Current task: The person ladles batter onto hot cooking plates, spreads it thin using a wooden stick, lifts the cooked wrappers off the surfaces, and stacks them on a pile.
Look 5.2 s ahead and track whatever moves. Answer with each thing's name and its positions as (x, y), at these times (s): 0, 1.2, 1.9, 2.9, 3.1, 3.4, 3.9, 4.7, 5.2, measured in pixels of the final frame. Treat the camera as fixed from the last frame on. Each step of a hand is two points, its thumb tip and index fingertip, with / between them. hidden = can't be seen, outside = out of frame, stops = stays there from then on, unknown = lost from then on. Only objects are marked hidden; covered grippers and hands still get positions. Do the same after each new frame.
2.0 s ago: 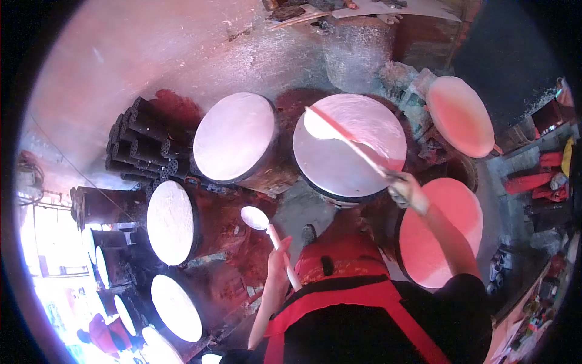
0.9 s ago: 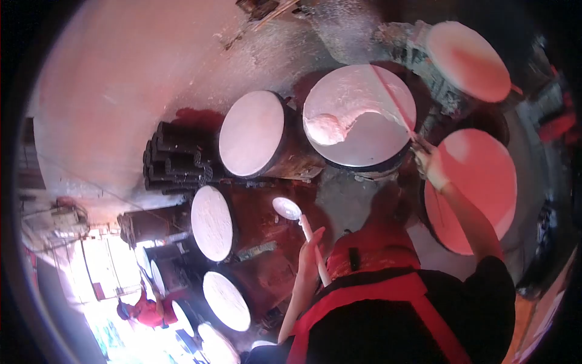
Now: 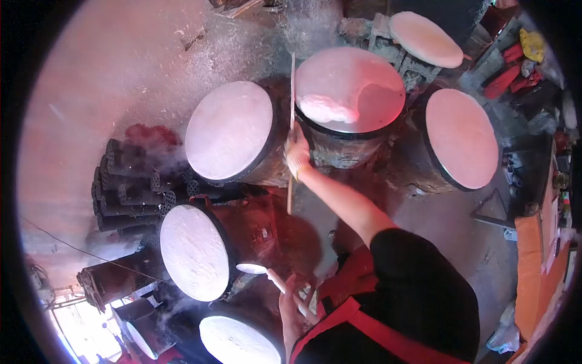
metal ladle with pale handle: (276, 279) (352, 206) (380, 179) (360, 128) (348, 126) (324, 176) (345, 160) (356, 147) (435, 152)
long flat wooden stick: (292, 133) (406, 138) (403, 119) (393, 156) (411, 133) (384, 164) (404, 53) (400, 60) (500, 101)
left hand: (289, 282)/(295, 275) (373, 214)/(372, 211) (390, 188)/(389, 191) (367, 126)/(367, 123) (350, 132)/(354, 132) (326, 179)/(329, 181) (346, 166)/(351, 162) (360, 156)/(365, 151) (436, 164)/(444, 160)
right hand: (291, 130)/(294, 124) (419, 150)/(412, 145) (413, 132)/(408, 123) (399, 157)/(395, 154) (416, 141)/(411, 135) (400, 178)/(398, 166) (406, 66)/(406, 70) (404, 64)/(404, 66) (503, 110)/(502, 106)

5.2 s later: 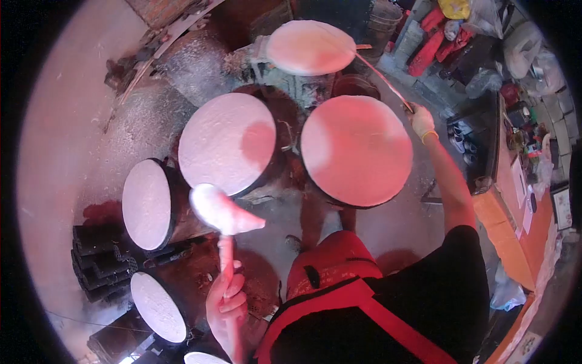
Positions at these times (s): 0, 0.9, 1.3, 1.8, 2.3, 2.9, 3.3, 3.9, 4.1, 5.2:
metal ladle with pale handle: (226, 255) (323, 222) (313, 199) (293, 184) (429, 162) (400, 133) (395, 205) (368, 297) (372, 295) (420, 275)
long flat wooden stick: (400, 96) (379, 22) (325, 43) (320, 77) (444, 149) (436, 165) (433, 172) (423, 174) (408, 173) (403, 160)
thin round wrapper: (356, 150) (359, 92) (336, 11) (335, 51) (317, 48) stops
left hand: (227, 267)/(239, 258) (324, 225)/(331, 219) (314, 205)/(322, 201) (301, 193)/(305, 187) (430, 171)/(423, 166) (402, 135)/(395, 135) (404, 210)/(392, 200) (364, 289)/(369, 295) (368, 289)/(373, 292) (415, 273)/(418, 271)
right hand: (406, 107)/(405, 102) (382, 26)/(381, 24) (369, 25)/(360, 14) (344, 77)/(341, 64) (466, 160)/(461, 147) (439, 182)/(439, 165) (432, 179)/(429, 169) (422, 177)/(418, 167) (409, 174)/(403, 164) (414, 162)/(405, 159)

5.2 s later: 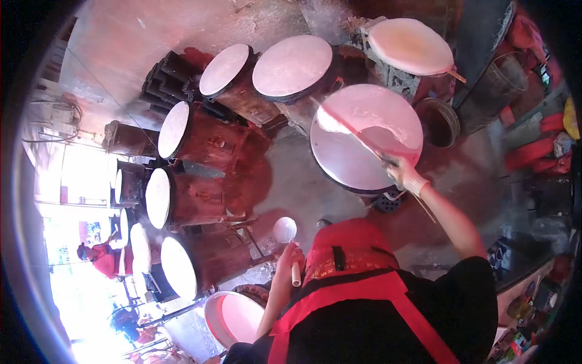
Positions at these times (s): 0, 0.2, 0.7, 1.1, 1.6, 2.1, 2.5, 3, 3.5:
metal ladle with pale handle: (292, 248) (291, 256) (285, 243) (255, 233) (224, 246) (245, 241) (279, 243) (286, 241) (270, 228)
long flat wooden stick: (377, 153) (396, 152) (409, 177) (376, 228) (301, 180) (322, 201) (352, 205) (400, 183) (359, 186)
left hand: (291, 240)/(296, 243) (292, 249)/(293, 252) (288, 234)/(288, 238) (256, 227)/(259, 230) (225, 243)/(228, 248) (247, 241)/(251, 246) (280, 241)/(286, 246) (282, 239)/(293, 243) (267, 232)/(275, 235)
right hand: (388, 165)/(382, 155) (403, 166)/(395, 155) (407, 193)/(406, 182) (362, 256)/(355, 254) (298, 181)/(307, 174) (325, 211)/(328, 203) (362, 221)/(363, 212) (398, 184)/(397, 179) (359, 194)/(364, 184)

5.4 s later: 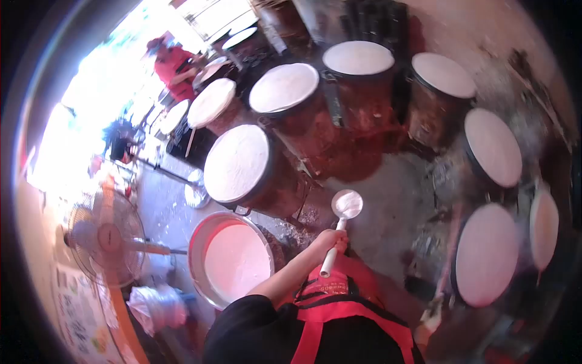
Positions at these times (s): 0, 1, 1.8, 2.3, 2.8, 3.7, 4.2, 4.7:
metal ladle with pale handle: (340, 228) (213, 156) (204, 164) (209, 170) (215, 260) (181, 248) (113, 260) (143, 269)
long flat wooden stick: (444, 278) (271, 105) (207, 43) (234, 79) (219, 123) (210, 226) (151, 203) (205, 188)
thin round wrapper: (284, 87) (273, 82) (200, 78) (212, 105) stops
left hand: (347, 234)/(344, 235) (214, 156)/(219, 155) (205, 165)/(207, 162) (208, 172)/(209, 167) (218, 257)/(216, 259) (178, 251)/(181, 246) (114, 255)/(123, 258) (139, 272)/(143, 264)
right hand: (440, 298)/(442, 291) (289, 93)/(285, 90) (198, 49)/(200, 49) (228, 85)/(231, 85) (222, 124)/(226, 132) (230, 210)/(215, 215) (181, 193)/(163, 190) (224, 184)/(208, 180)

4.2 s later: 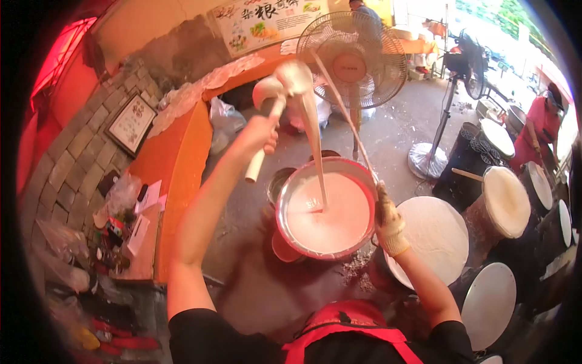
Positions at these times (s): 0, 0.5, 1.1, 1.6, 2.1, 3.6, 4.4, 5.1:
metal ladle with pale handle: (274, 115) (272, 158) (281, 131) (455, 275) (521, 334) (465, 313) (443, 343) (437, 344)
long flat wooden stick: (366, 160) (383, 232) (394, 275) (469, 341) (489, 358) (486, 342) (492, 334) (508, 333)
left hand: (281, 115)/(281, 128) (269, 150)/(278, 158) (281, 123)/(284, 131) (446, 264)/(455, 285) (518, 340)/(515, 338) (460, 326)/(456, 325) (443, 353)/(441, 352) (439, 354)/(434, 349)
right hand: (378, 205)/(380, 183) (381, 258)/(392, 239) (389, 293)/(401, 279) (461, 360)/(456, 351) outside/(488, 359) (485, 344)/(486, 341) (492, 340)/(493, 334) (507, 338)/(507, 331)

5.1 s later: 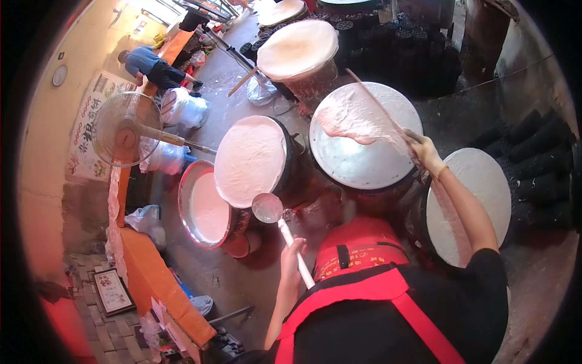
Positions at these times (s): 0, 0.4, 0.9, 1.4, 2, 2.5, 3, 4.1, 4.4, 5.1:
metal ladle with pale handle: (286, 232) (288, 240) (286, 219) (233, 237) (234, 247) (266, 244) (302, 241) (350, 206) (313, 229) (204, 264)
long flat wooden stick: (403, 136) (388, 135) (386, 184) (294, 167) (331, 199) (370, 203) (364, 182) (376, 217) (394, 214) (224, 215)
left hand: (300, 238)/(299, 234) (302, 248)/(298, 244) (293, 235)/(294, 229) (240, 249)/(243, 242) (239, 259)/(243, 249) (275, 257)/(279, 254) (311, 255)/(312, 255) (357, 195)/(356, 200) (312, 228)/(317, 233) (206, 264)/(210, 264)
right hand: (408, 141)/(403, 134) (401, 145)/(396, 139) (389, 201)/(391, 189) (293, 174)/(300, 163) (328, 195)/(331, 192) (369, 209)/(371, 200) (377, 186)/(372, 179) (382, 227)/(382, 216) (398, 225)/(398, 215) (239, 214)/(237, 205)

